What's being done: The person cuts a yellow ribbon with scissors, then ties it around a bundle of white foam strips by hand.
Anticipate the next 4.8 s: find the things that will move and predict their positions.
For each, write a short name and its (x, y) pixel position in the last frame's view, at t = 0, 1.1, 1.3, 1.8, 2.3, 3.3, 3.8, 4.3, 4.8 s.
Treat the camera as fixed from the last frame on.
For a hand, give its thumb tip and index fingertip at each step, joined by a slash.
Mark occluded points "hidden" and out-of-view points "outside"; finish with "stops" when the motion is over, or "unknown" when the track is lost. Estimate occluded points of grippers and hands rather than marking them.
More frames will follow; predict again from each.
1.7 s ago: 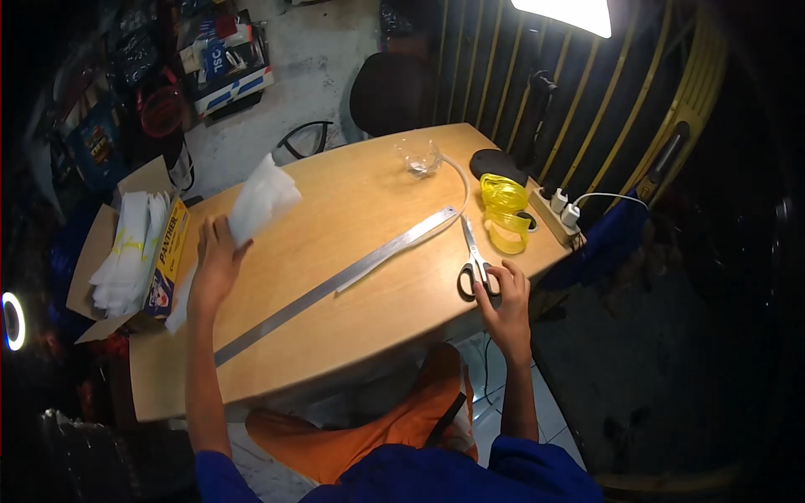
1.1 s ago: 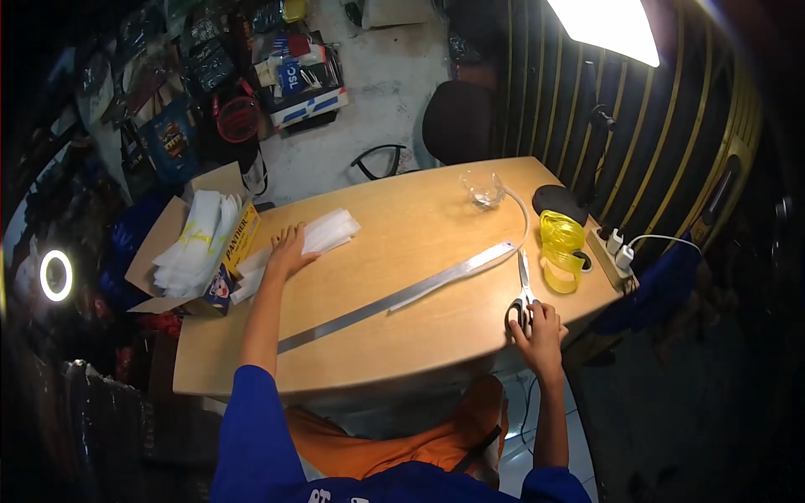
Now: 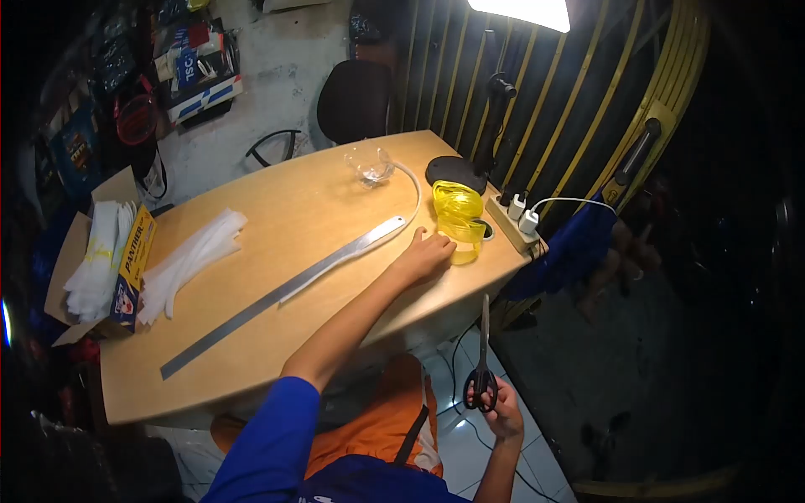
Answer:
black-handled scissors: (483, 362) (325, 341) (333, 362) (319, 407) (320, 427) (305, 382) (313, 405) (317, 403) (306, 391)
roll of yellow ribbon: (458, 207) (385, 229) (376, 231) (333, 248) (331, 250) (364, 246) (340, 265) (367, 251) (380, 246)
left hand: (448, 256)/(455, 247) (227, 385)/(226, 376) (214, 383)/(211, 376) (201, 375)/(217, 391) (185, 383)/(198, 400) (193, 431)/(206, 436) (282, 407)/(255, 372) (286, 369)/(269, 358) (261, 373)/(266, 368)
right hand: (478, 397)/(475, 376) (332, 375)/(322, 341) (345, 397)/(329, 367) (354, 420)/(311, 420) (362, 450)/(314, 435) (337, 415)/(300, 396) (319, 431)/(298, 402) (317, 429)/(303, 401) (313, 426)/(301, 399)

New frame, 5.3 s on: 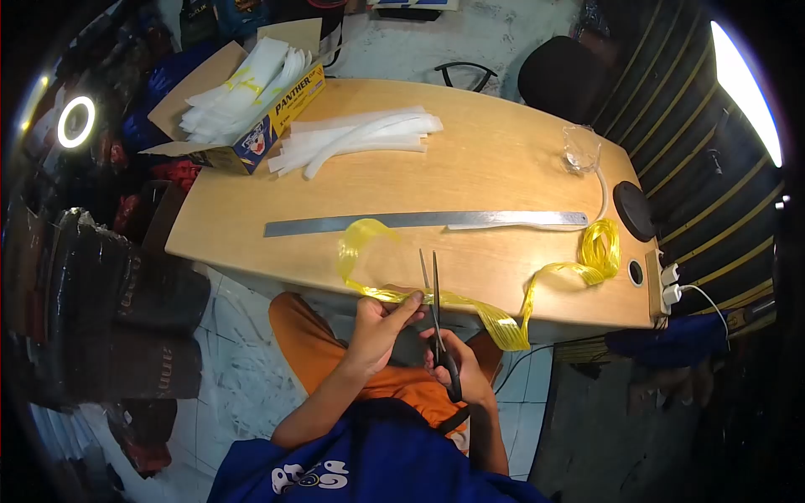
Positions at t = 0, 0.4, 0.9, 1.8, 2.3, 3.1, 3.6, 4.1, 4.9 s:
black-handled scissors: (438, 333) (437, 333) (441, 330) (445, 334) (487, 296) (552, 272) (563, 248) (517, 174) (506, 178)
short piece of yellow ribbon: hidden hidden hidden hidden hidden (466, 149) (426, 205) (386, 231) (369, 267)
left hand: (416, 296)/(420, 291) (416, 297)/(420, 295) (415, 298)/(419, 299) (428, 300)/(427, 299) (486, 255)/(483, 256) (510, 209)/(505, 206) (401, 231)/(397, 234) (379, 263)/(379, 257) (374, 264)/(378, 250)
right hand: (424, 373)/(423, 336) (424, 373)/(424, 336) (425, 369)/(427, 332) (429, 370)/(430, 339) (467, 325)/(472, 301) (542, 281)/(529, 278) (561, 286)/(583, 263) (537, 195)/(538, 170) (389, 269)/(390, 240)

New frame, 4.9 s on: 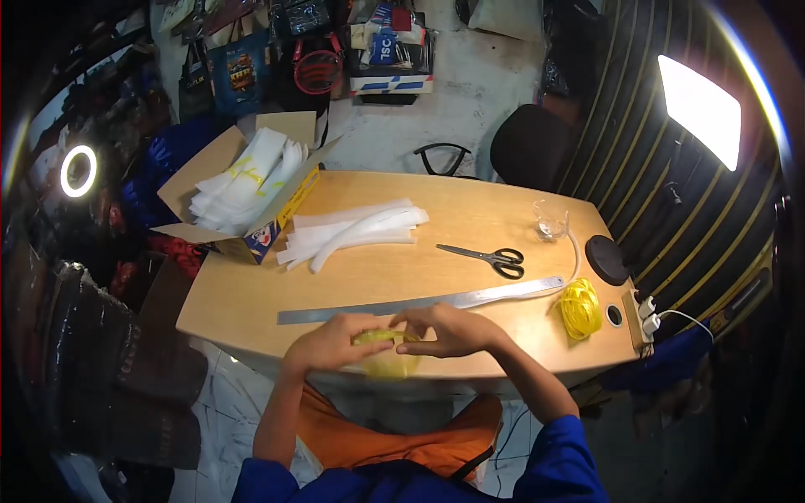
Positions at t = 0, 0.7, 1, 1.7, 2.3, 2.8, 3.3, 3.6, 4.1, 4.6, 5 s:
bundle of white foam strips: (352, 230) (355, 230) (358, 237) (251, 351) (254, 353) (286, 358) (294, 364) stops
short piece of yellow ribbon: (385, 350) (484, 416) (481, 413) (368, 246) (322, 323) (306, 362) (369, 258) (400, 312) (411, 275) stops
wide white foam strip: hidden hidden hidden (349, 229) (331, 327) (309, 369) (369, 302) (360, 304) stops
left hand: (389, 347)/(390, 335) (366, 251)/(362, 219) (371, 250)/(369, 236) (260, 357)/(260, 354) (253, 348)/(268, 353) (277, 351)/(300, 351) (295, 352)/(304, 348) (291, 355)/(309, 353) (290, 367)/(309, 359) (306, 368)/(311, 364) (308, 374)/(305, 364)
right hand: (402, 350)/(399, 327) (495, 398)/(480, 404) (488, 376)/(472, 384) (354, 224)/(368, 223) (339, 316)/(338, 308) (314, 376)/(307, 351) (374, 283)/(369, 275) (409, 279)/(422, 268) (348, 319)/(364, 287) (347, 354)/(343, 356) (316, 382)/(320, 380)

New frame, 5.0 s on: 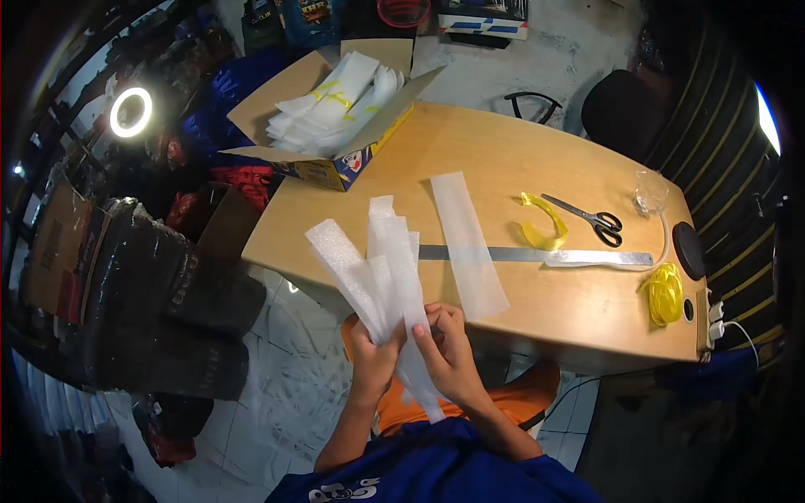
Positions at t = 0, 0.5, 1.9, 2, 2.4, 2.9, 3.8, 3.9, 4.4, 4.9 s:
bundle of white foam strips: (394, 308) (387, 307) (392, 319) (391, 317) (400, 316) (410, 326) (411, 321) (411, 320) (407, 316) (418, 329)
left hand: (404, 319)/(401, 307) (397, 312)/(397, 302) (360, 312)/(401, 305) (353, 313)/(395, 303) (359, 311)/(398, 297) (359, 306)/(385, 296) (388, 314)/(401, 308) (389, 313)/(402, 308) (413, 323)/(415, 304) (425, 344)/(426, 311)
right hand: (416, 330)/(420, 328) (415, 321)/(424, 314) (405, 332)/(404, 315) (403, 334)/(402, 317) (401, 335)/(405, 315) (417, 336)/(410, 315) (415, 330)/(412, 313) (414, 328)/(416, 309) (408, 343)/(433, 298) (410, 345)/(431, 290)

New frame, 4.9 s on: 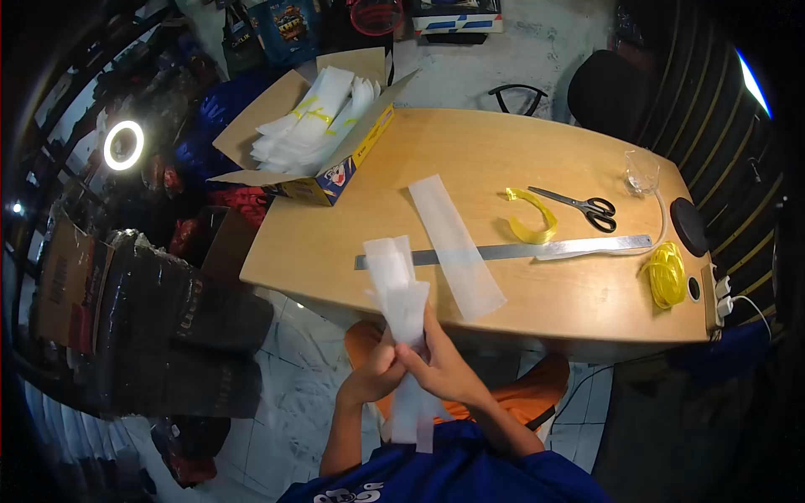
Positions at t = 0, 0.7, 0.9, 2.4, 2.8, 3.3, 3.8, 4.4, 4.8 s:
bundle of white foam strips: (405, 336) (381, 316) (382, 320) (385, 347) (385, 342) (378, 336) (378, 336) (380, 342) (388, 332)
left hand: (414, 350)/(414, 318) (381, 318)/(385, 306) (382, 318)/(385, 305) (372, 316)/(386, 305) (372, 301)/(381, 311) (369, 301)/(374, 306) (367, 296)/(375, 299) (371, 306)/(376, 298) (377, 296)/(385, 286)
right hand: (394, 353)/(414, 296) (389, 363)/(411, 314) (392, 362)/(402, 325) (397, 368)/(392, 365) (395, 380)/(414, 349) (399, 378)/(416, 361) (399, 373)/(417, 338) (407, 370)/(401, 346) (407, 364)/(417, 334)

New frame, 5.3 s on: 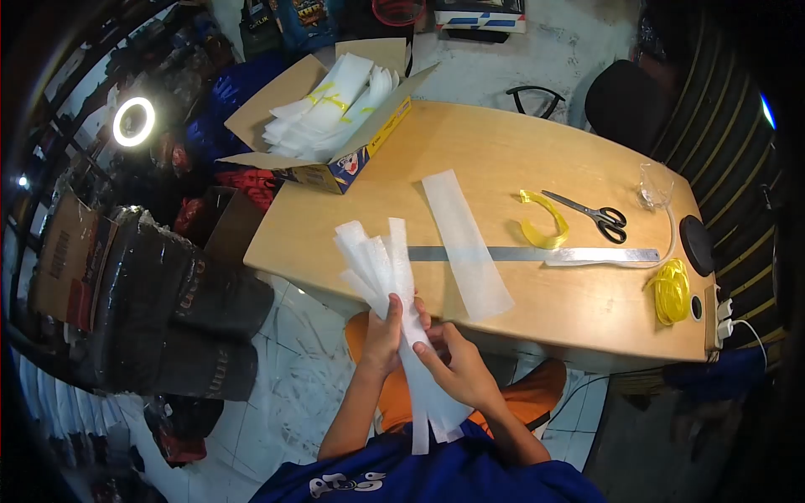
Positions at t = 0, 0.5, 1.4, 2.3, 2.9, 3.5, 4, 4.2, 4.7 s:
bundle of white foam strips: (405, 327) (416, 333) (427, 335) (421, 332) (424, 340) (458, 337) (422, 351) (423, 350) (421, 333)
left hand: (387, 290)/(412, 288) (387, 298)/(423, 304) (411, 320)/(429, 321) (395, 306)/(423, 303) (416, 314)/(441, 308) (374, 290)/(407, 291) (415, 319)/(442, 302) (409, 317)/(438, 301) (437, 347)/(434, 315)
right hand: (416, 351)/(431, 340) (431, 349)/(440, 345) (452, 353)/(439, 342) (427, 356)/(441, 340) (423, 363)/(423, 345) (465, 400)/(450, 364) (424, 361)/(427, 338) (423, 363)/(424, 342) (423, 361)/(426, 315)

